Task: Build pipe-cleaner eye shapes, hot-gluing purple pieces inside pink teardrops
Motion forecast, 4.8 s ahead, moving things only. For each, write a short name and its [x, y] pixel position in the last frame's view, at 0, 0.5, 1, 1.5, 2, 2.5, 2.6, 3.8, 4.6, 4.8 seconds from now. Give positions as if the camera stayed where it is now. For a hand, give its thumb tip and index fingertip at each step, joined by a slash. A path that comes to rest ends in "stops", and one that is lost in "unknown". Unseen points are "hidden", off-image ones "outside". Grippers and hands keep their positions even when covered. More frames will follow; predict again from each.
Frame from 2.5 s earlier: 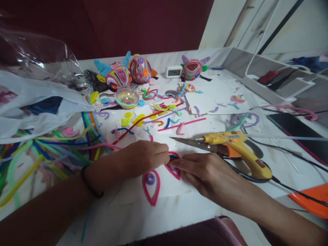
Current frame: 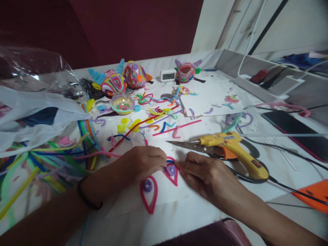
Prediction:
right hand: [182, 171]/[176, 174] [182, 169]/[177, 175] [183, 170]/[176, 174] [175, 163]/[175, 169] [174, 163]/[177, 169] [175, 166]/[178, 173] [175, 166]/[177, 174] [181, 179]/[174, 177] [182, 179]/[177, 179] [183, 178]/[176, 176]

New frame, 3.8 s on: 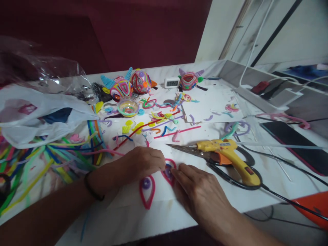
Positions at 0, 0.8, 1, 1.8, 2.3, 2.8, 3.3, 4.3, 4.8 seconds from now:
right hand: [177, 179]/[171, 177] [178, 180]/[173, 179] [179, 179]/[173, 176] [181, 175]/[174, 174] [178, 178]/[172, 173] [178, 177]/[172, 174] [179, 177]/[169, 172] [178, 168]/[170, 160] [175, 172]/[169, 168]

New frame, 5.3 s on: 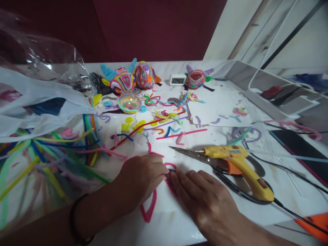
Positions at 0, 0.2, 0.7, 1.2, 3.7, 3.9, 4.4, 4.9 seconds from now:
right hand: [184, 188]/[171, 177] [184, 187]/[171, 179] [189, 184]/[175, 176] [206, 208]/[191, 191] unknown

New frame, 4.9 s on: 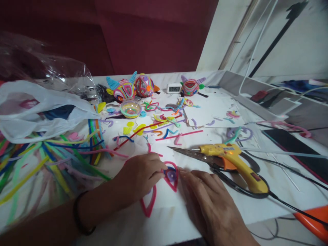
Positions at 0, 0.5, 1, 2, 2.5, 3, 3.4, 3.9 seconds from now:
yellow hot glue gun: [231, 154] [231, 154] [231, 154] [232, 152] [232, 148] [217, 146] [207, 147] [205, 148]
right hand: [194, 195]/[180, 175] [196, 193]/[183, 172] [190, 193]/[176, 178] [235, 164]/[237, 154] [241, 158]/[236, 146] [223, 160]/[221, 152] [206, 163]/[210, 160] [204, 164]/[206, 157]

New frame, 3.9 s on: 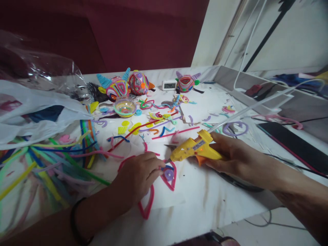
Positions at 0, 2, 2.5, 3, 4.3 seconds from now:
yellow hot glue gun: [201, 146] hidden hidden [229, 136] [220, 140]
left hand: [161, 167]/[166, 169] [160, 168]/[166, 170] [160, 167]/[165, 171] [159, 169]/[162, 175] unknown

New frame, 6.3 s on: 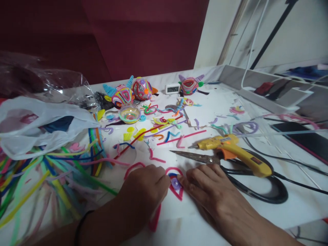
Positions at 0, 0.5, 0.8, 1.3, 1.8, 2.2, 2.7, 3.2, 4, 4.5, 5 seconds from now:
left hand: [164, 181]/[161, 194] [165, 181]/[163, 195] [164, 181]/[162, 195] [164, 180]/[162, 194] [162, 178]/[162, 190] [161, 177]/[166, 187] [160, 176]/[168, 184] [161, 177]/[163, 185] [163, 176]/[163, 187] [162, 180]/[166, 184] unknown
right hand: [189, 186]/[178, 184] [190, 189]/[180, 187] [191, 189]/[181, 187] [195, 189]/[186, 190] [196, 188]/[186, 189] [191, 186]/[182, 184] [190, 185]/[179, 181] [189, 181]/[182, 182] [188, 179]/[180, 180] [187, 178]/[179, 180] [186, 174]/[181, 179]

